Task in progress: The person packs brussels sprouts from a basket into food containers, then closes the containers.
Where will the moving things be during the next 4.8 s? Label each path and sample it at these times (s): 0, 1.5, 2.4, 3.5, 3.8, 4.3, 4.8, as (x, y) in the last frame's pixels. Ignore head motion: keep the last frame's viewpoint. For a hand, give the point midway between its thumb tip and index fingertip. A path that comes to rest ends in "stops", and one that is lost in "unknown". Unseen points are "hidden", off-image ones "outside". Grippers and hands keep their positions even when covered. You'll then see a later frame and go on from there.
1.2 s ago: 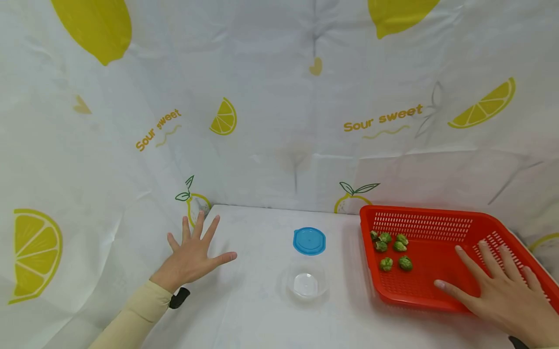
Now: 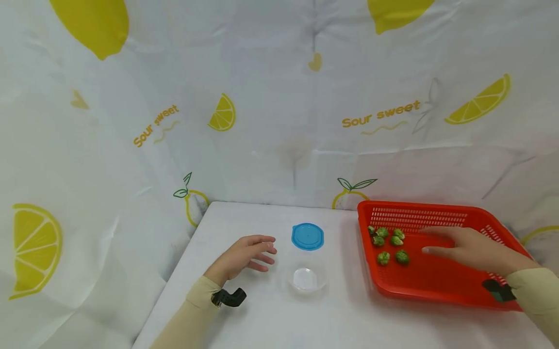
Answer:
green brussels sprout: (402, 257) (401, 257) (407, 256) (355, 236) (332, 246) (311, 263) (302, 267)
left hand: (279, 244) (299, 264) stops
right hand: (430, 245) (406, 256) (413, 255) (359, 239) (335, 249) (315, 266) (306, 269)

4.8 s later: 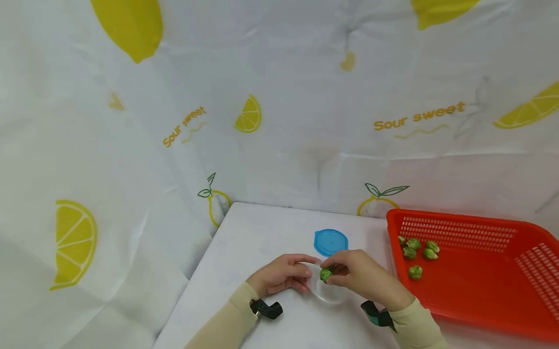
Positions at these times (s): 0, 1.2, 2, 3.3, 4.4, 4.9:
green brussels sprout: (326, 275) (322, 288) (326, 290) stops
green brussels sprout: (415, 272) (415, 272) (415, 272) (415, 272) (416, 272) (429, 267)
right hand: (331, 278) (329, 284) (357, 276) (425, 269) (423, 272) (436, 269)

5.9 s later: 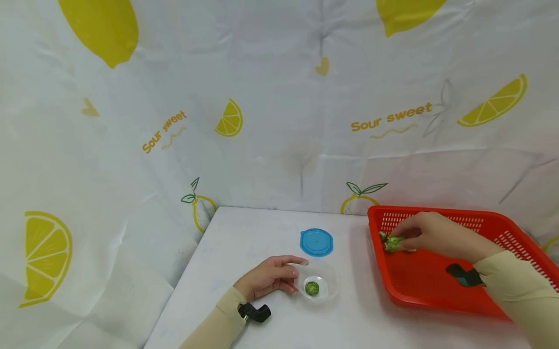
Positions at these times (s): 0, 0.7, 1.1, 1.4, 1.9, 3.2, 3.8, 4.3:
green brussels sprout: (393, 243) (343, 249) (327, 261) (321, 265) (314, 270) (314, 276) stops
right hand: (401, 246) (348, 254) (331, 265) (327, 268) (319, 273) (317, 269) (328, 261) (394, 231)

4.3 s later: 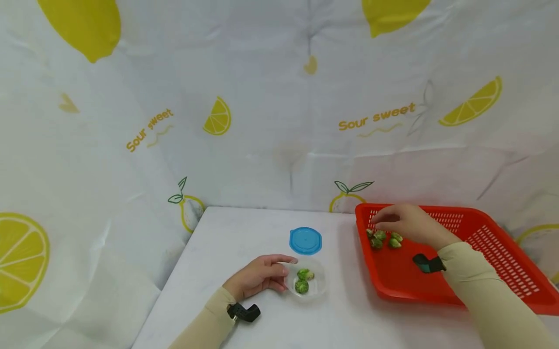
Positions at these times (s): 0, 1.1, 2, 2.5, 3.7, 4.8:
green brussels sprout: (397, 237) (397, 235) (398, 235) (407, 234) (343, 243) (310, 275)
right hand: (380, 227) (406, 236) (404, 236) (415, 235) (349, 246) (316, 279)

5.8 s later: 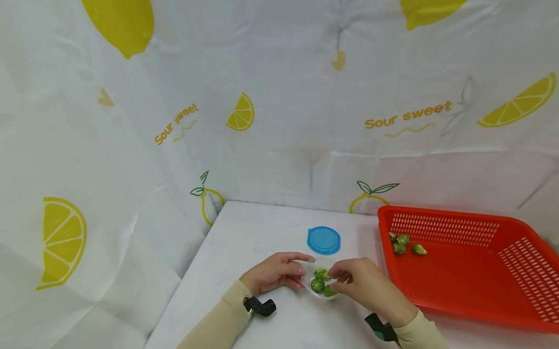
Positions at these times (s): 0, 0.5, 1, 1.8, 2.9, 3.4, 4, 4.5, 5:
green brussels sprout: (419, 249) (419, 249) (419, 249) (419, 249) (419, 246) (411, 241) (374, 239) (336, 254) (327, 266)
right hand: (336, 286) (339, 284) (388, 250) (424, 244) (426, 247) (420, 246) (380, 244) (342, 258) (333, 270)

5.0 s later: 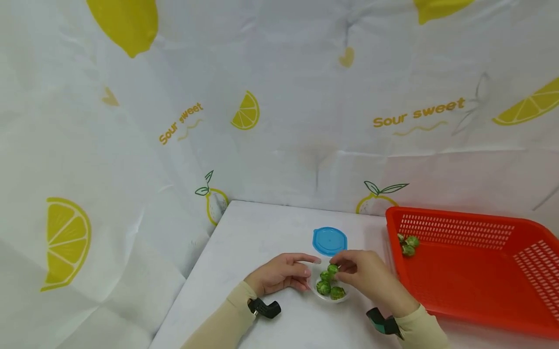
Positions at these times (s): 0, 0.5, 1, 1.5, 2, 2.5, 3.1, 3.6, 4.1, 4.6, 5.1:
green brussels sprout: (333, 269) (333, 270) (331, 278) (341, 282) stops
right hand: (339, 273) (340, 275) (340, 275) (339, 274) (340, 272) (404, 237) (430, 238) (427, 242) (424, 242) (423, 243) (431, 242)

